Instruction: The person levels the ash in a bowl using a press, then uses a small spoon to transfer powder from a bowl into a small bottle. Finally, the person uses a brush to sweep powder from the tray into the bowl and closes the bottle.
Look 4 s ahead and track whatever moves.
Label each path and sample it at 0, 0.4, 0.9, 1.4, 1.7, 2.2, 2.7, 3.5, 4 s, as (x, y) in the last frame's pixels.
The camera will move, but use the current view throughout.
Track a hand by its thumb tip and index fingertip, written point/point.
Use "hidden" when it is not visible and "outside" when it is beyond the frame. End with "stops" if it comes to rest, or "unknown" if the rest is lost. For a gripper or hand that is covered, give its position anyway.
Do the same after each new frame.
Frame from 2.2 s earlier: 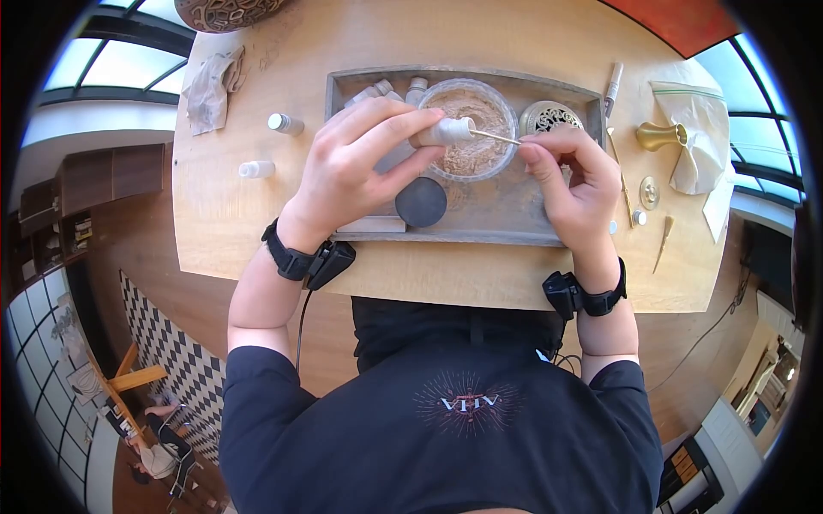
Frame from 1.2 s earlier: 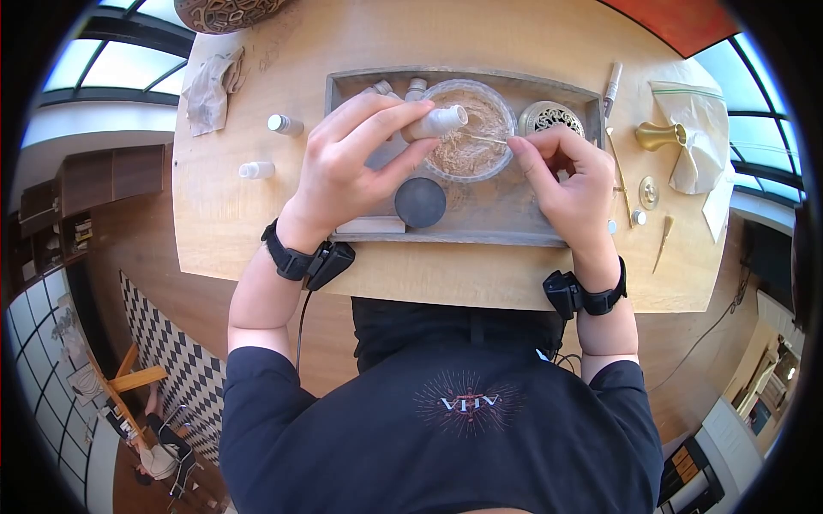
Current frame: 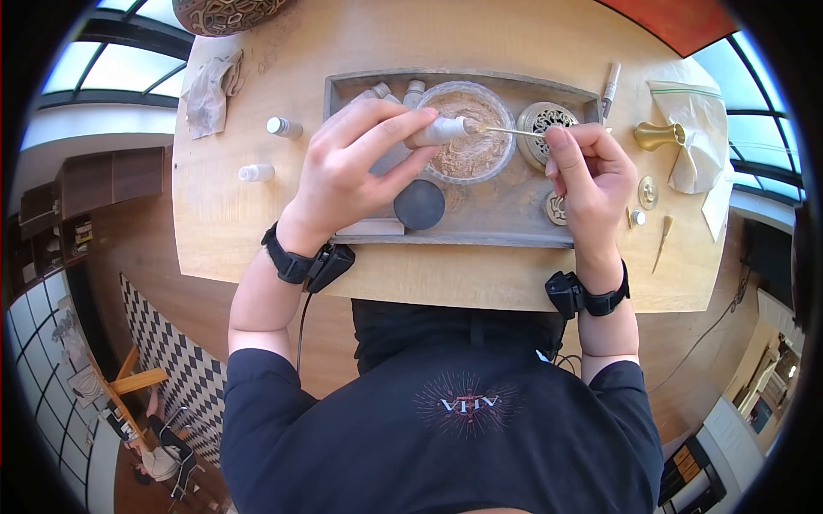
small brass spoon: (521, 132) (505, 138) (520, 133) (499, 147) (515, 134) (520, 130) (503, 140) (508, 135) (495, 147)
right hand: (547, 133)/(546, 142) (526, 144)/(527, 141) (540, 136)/(548, 151) (519, 143)/(528, 157) (539, 130)/(542, 146) (549, 128)/(547, 141) (520, 149)/(521, 143) (530, 136)/(534, 145) (511, 143)/(522, 156)

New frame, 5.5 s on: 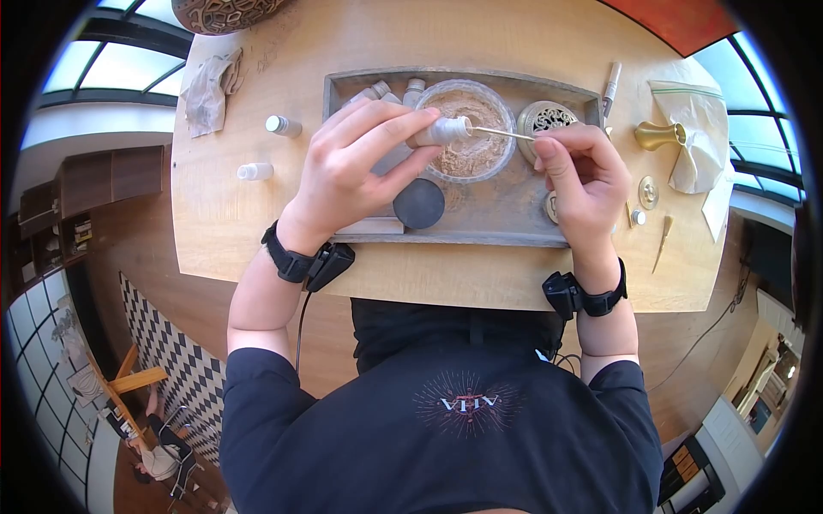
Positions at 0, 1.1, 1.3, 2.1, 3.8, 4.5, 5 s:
small brass spoon: (514, 135) (499, 152) (503, 147) (516, 138) (490, 148) (496, 145) (521, 131)
right hand: (533, 143)/(537, 140) (515, 146)/(527, 161) (522, 141)/(530, 155) (539, 138)/(539, 143) (510, 147)/(519, 154) (511, 141)/(520, 152) (545, 128)/(546, 141)

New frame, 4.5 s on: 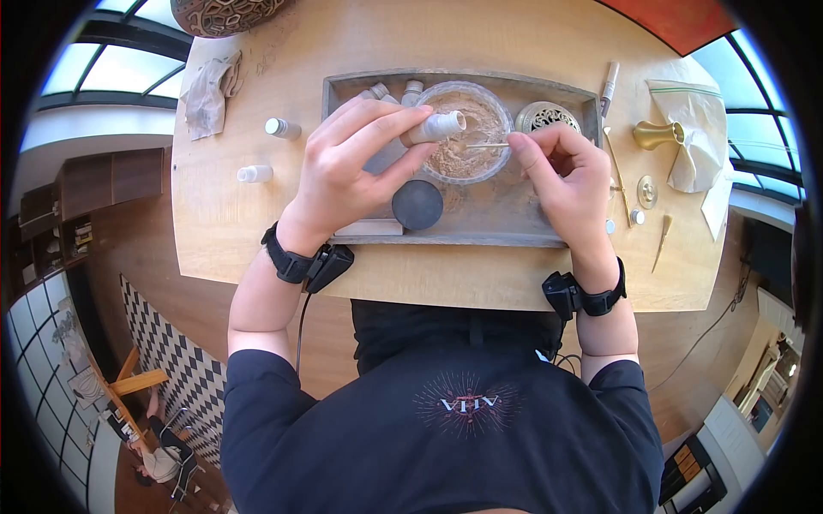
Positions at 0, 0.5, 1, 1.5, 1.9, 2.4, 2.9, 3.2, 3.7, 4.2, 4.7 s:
small brass spoon: (494, 145) (519, 131) (512, 138) (501, 137) (492, 145) (508, 136) (521, 133) (514, 141) (514, 140) (495, 150) (524, 127)
right hand: (509, 141)/(518, 152) (543, 128)/(544, 141) (534, 143)/(538, 145) (520, 137)/(529, 143) (508, 144)/(518, 153) (528, 130)/(531, 143) (547, 130)/(545, 140) (535, 148)/(538, 144) (531, 137)/(540, 148) (510, 142)/(519, 157) (550, 120)/(548, 138)

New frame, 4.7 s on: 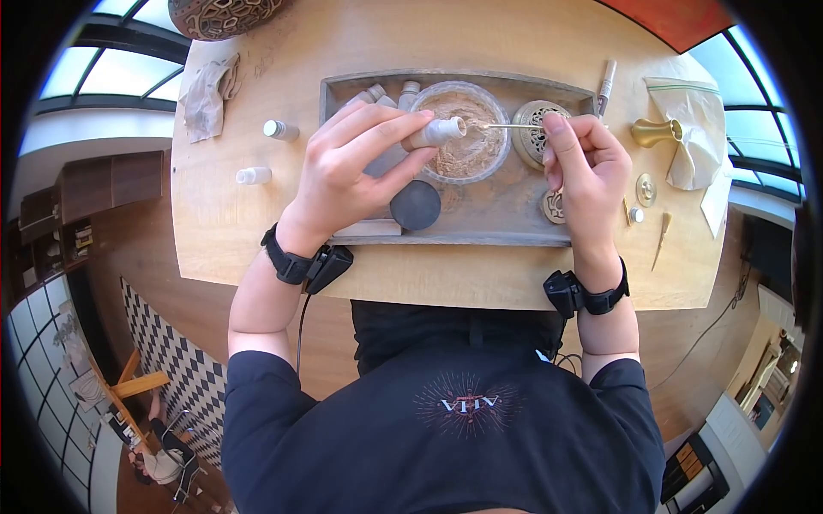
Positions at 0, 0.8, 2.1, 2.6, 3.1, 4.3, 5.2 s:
small brass spoon: (521, 126) (505, 136) (487, 150) (500, 146) (527, 126) (527, 133) (503, 149)
right hand: (547, 118)/(545, 137) (525, 138)/(526, 140) (505, 146)/(515, 154) (514, 137)/(520, 154) (555, 119)/(554, 139) (550, 138)/(555, 143) (516, 137)/(525, 155)

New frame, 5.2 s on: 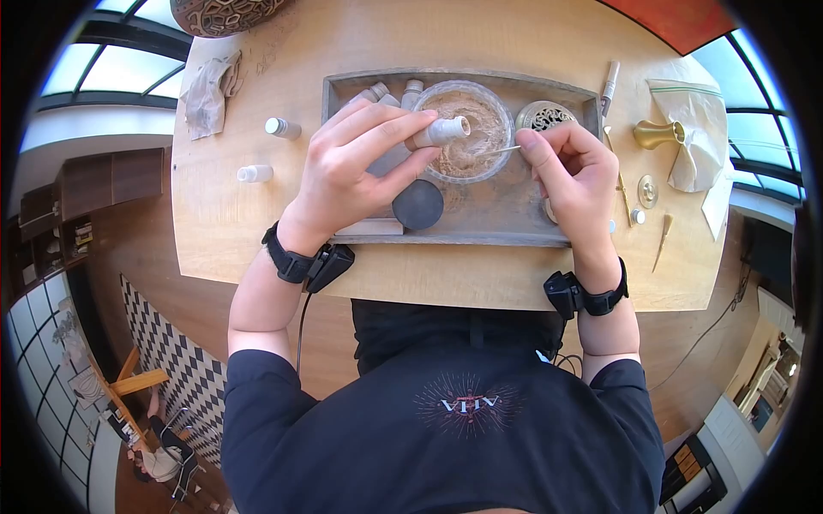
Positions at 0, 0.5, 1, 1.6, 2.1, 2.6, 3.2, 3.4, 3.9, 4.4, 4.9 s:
small brass spoon: (507, 149) (531, 132) (507, 141) (527, 133) (486, 150) (493, 158) (499, 161) (503, 157) (531, 136) (517, 137) (518, 132)
right hand: (520, 138)/(528, 155) (559, 124)/(557, 141) (526, 144)/(530, 147) (549, 139)/(555, 145) (506, 150)/(514, 159) (508, 153)/(520, 167) (513, 149)/(523, 166) (517, 143)/(529, 165) (557, 127)/(558, 149) (540, 138)/(542, 143) (538, 134)/(543, 142)

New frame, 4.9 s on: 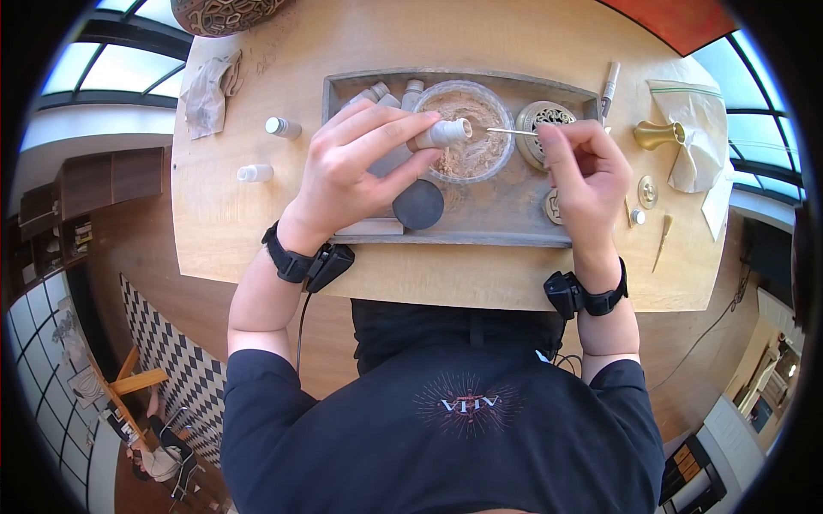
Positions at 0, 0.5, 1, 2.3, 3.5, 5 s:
small brass spoon: (518, 132) (495, 155) (516, 136) (524, 131) (521, 137) (517, 140)
right hand: (538, 134)/(543, 142) (511, 148)/(521, 157) (539, 127)/(541, 143) (548, 130)/(547, 137) (541, 148)/(547, 141) (536, 136)/(542, 154)

